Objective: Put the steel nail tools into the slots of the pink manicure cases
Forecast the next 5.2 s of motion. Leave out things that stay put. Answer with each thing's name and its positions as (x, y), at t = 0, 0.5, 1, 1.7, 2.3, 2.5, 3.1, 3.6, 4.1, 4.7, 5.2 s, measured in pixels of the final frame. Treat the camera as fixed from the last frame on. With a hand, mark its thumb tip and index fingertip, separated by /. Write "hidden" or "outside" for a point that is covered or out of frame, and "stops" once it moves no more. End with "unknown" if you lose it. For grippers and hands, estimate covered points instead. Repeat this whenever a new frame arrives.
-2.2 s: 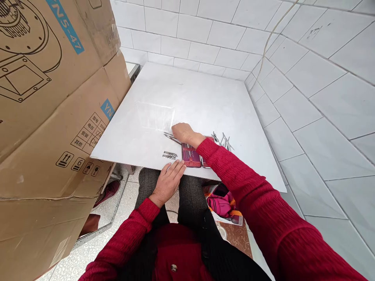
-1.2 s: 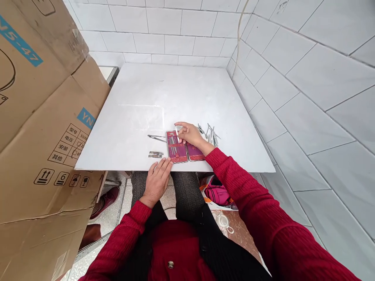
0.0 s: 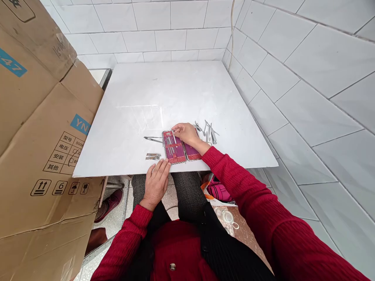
flat steel nail tool: (154, 137) (154, 137) (154, 137) (151, 138) (167, 133) (172, 132) (175, 135) (176, 138) (177, 142) stops
right hand: (174, 133)/(171, 131) (177, 134)/(172, 135) (163, 136)/(163, 140) (157, 135)/(157, 138) (167, 138)/(163, 126) (172, 136)/(168, 125) (174, 135)/(170, 127) (176, 134)/(171, 130) (179, 136)/(173, 134) (174, 137)/(171, 138) (157, 141)/(157, 143)

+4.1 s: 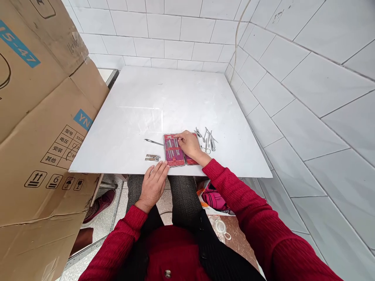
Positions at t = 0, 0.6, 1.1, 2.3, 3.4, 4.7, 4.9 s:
pointed steel nail tool: (154, 142) (154, 142) (154, 142) (151, 145) (177, 135) (176, 139) (176, 139)
right hand: (180, 140)/(174, 138) (175, 140)/(172, 140) (158, 143)/(158, 145) (154, 144)/(154, 146) (180, 132)/(177, 122) (182, 129)/(175, 128) (182, 130)/(176, 130)

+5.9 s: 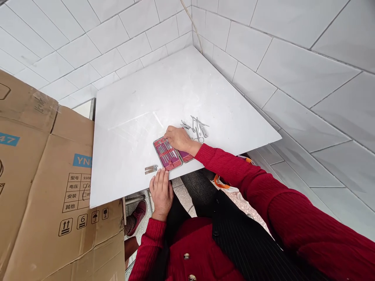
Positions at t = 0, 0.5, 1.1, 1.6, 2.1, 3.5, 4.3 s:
steel nail clipper: (151, 171) (151, 171) hidden hidden (176, 159) (172, 169) hidden
left hand: (167, 182)/(167, 170) (167, 184)/(168, 171) (169, 184)/(172, 177) (169, 185)/(169, 172) unknown
right hand: (169, 136)/(166, 140) (152, 169)/(156, 170) (148, 175)/(150, 176) (154, 169)/(152, 168) (180, 161)/(177, 158) (170, 171)/(174, 170) (153, 166)/(155, 165)

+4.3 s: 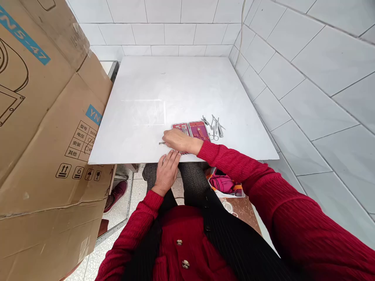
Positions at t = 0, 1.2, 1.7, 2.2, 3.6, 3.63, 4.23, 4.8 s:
small steel nail clipper: (163, 143) (176, 139) (186, 149) (186, 149) (180, 147) stops
right hand: (168, 142)/(167, 143) (182, 140)/(180, 138) (191, 144)/(191, 146) (191, 146)/(190, 147) (181, 146)/(182, 150) (181, 146)/(182, 150) (197, 137)/(192, 136) unknown

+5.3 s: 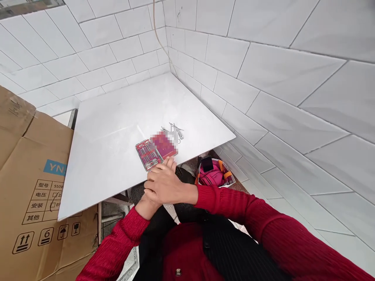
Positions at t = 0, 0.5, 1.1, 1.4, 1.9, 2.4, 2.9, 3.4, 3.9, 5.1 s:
steel tweezers: hidden hidden hidden hidden (180, 128) (180, 128) (181, 128) (178, 130) (174, 128) (167, 124)

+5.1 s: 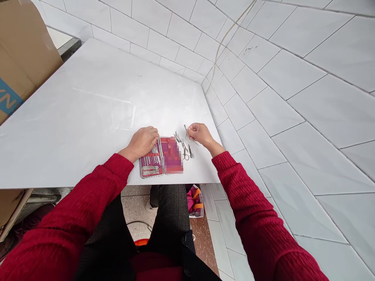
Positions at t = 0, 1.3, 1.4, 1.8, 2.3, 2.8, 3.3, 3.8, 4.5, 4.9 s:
steel tweezers: (188, 132) (177, 139) (177, 138) (176, 135) (175, 137) (179, 146) stops
left hand: (157, 137)/(156, 144) (159, 136)/(160, 140) (161, 136)/(161, 139) (177, 140)/(178, 145) (176, 140)/(175, 145) (164, 138)/(163, 141) (163, 137)/(162, 141) stops
right hand: (186, 135)/(186, 136) (175, 136)/(176, 132) (176, 135)/(176, 131) (177, 133)/(174, 132) (175, 134)/(173, 135) (175, 139)/(177, 139) stops

